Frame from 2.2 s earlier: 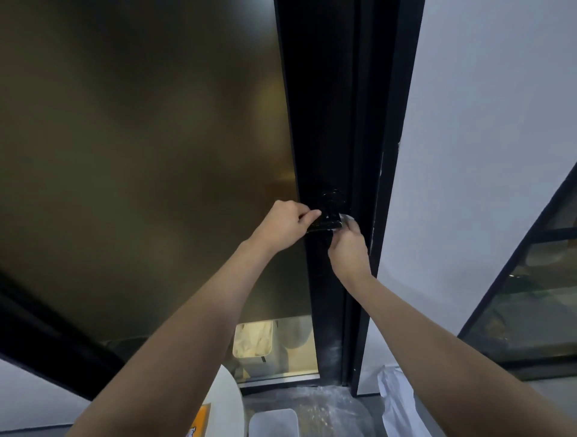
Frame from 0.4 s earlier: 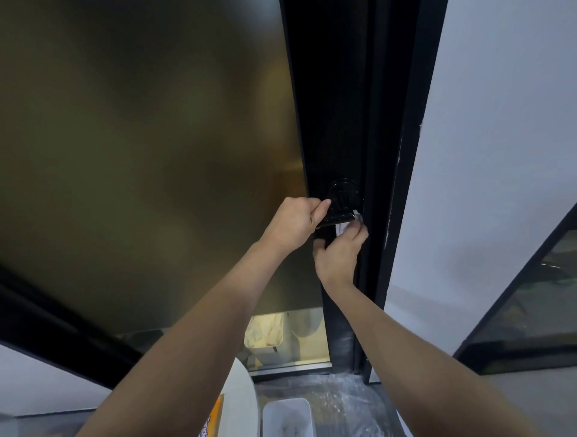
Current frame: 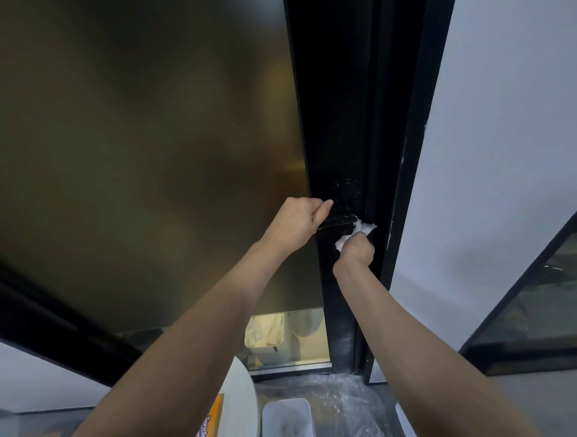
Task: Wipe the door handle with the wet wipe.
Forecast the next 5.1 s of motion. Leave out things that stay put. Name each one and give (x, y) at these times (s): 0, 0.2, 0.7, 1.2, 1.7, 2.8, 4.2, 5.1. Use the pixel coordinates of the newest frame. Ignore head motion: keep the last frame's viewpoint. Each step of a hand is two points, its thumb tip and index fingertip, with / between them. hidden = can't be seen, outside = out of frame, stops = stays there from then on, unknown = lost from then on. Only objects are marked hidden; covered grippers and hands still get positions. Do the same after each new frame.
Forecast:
white wet wipe: (356, 232) (343, 244) (343, 240) (361, 217) (341, 197) (334, 186) (351, 205) (329, 194)
right hand: (351, 237)/(343, 236) (345, 248)/(352, 233) (343, 241)/(343, 237) (359, 215)/(354, 220) (348, 207)/(346, 196) (340, 193)/(355, 169) (332, 204)/(333, 203) (338, 194)/(335, 171)

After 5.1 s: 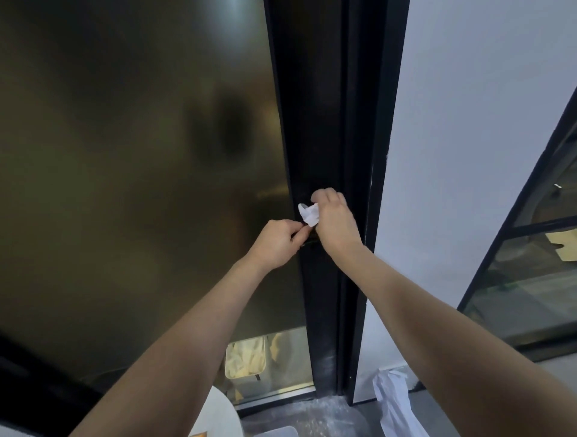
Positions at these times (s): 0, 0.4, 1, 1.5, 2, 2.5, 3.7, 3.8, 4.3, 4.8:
white wet wipe: (310, 214) (321, 208) (310, 219) (311, 221) (343, 222) (339, 210) (321, 266) (320, 260) (312, 228) (307, 222)
left hand: (307, 226)/(296, 247) (308, 224)/(296, 245) (305, 225)/(294, 246) (305, 230)/(293, 240) (298, 233)/(297, 236) (296, 233)/(295, 236) (305, 272)/(306, 272) (318, 264)/(316, 264) (322, 231)/(320, 227) (309, 222)/(310, 225)
right hand: (318, 213)/(314, 193) (326, 209)/(324, 197) (324, 221)/(311, 195) (327, 222)/(311, 195) (336, 231)/(328, 229) (342, 216)/(327, 218) (316, 273)/(319, 266) (313, 270)/(315, 265) (327, 228)/(328, 222) (326, 235)/(325, 227)

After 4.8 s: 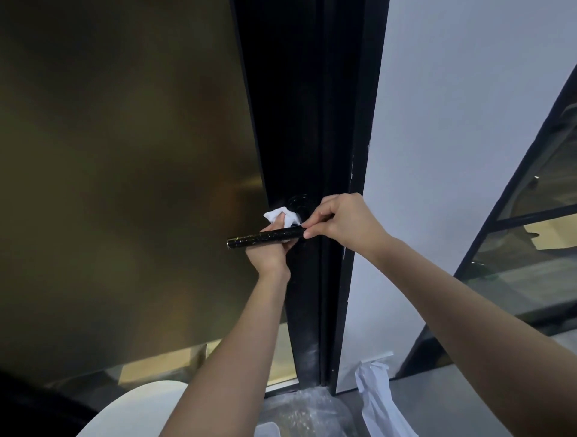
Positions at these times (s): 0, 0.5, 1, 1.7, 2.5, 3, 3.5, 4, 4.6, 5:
white wet wipe: (284, 217) (284, 226) (290, 229) (298, 232) (313, 276) (299, 199) (297, 205) (296, 221) (254, 242) (244, 252)
left hand: (286, 218)/(287, 220) (286, 234)/(288, 234) (305, 232)/(308, 230) (295, 237)/(294, 239) (309, 263)/(308, 268) (290, 191)/(295, 190) (292, 205)/(296, 201) (291, 224)/(293, 224) (261, 240)/(258, 229) (237, 248)/(244, 250)
right hand: (303, 232)/(302, 224) (302, 233)/(302, 224) (303, 230)/(302, 224) (302, 229)/(302, 223) (306, 230)/(304, 222) (305, 233)/(304, 225) (309, 231)/(307, 222) (309, 233)/(321, 231) (310, 232)/(309, 219) (308, 237)/(305, 222)

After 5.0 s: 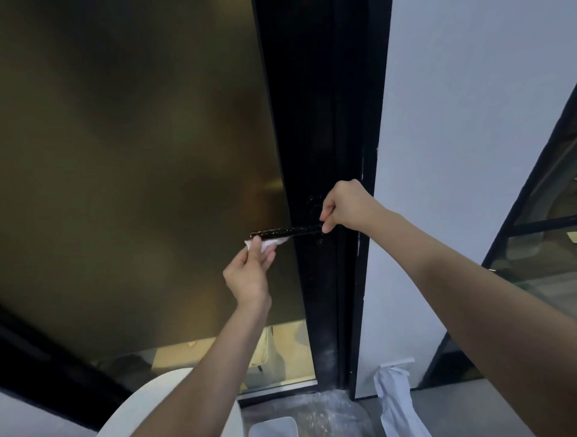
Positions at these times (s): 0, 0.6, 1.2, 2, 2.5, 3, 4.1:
white wet wipe: (266, 243) (316, 246) (321, 237) (325, 249) (328, 257) (317, 187) hidden
left hand: (260, 240)/(266, 242) (312, 252)/(317, 240) (317, 264)/(329, 248) (315, 261)/(326, 239) (320, 267)/(329, 259) (322, 203)/(333, 191) (253, 221)/(258, 236)
right hand: (323, 231)/(320, 219) (324, 226)/(321, 217) (324, 227)/(321, 217) (324, 227)/(321, 217) (324, 231)/(324, 220) (344, 246)/(344, 235) (327, 225)/(324, 215)

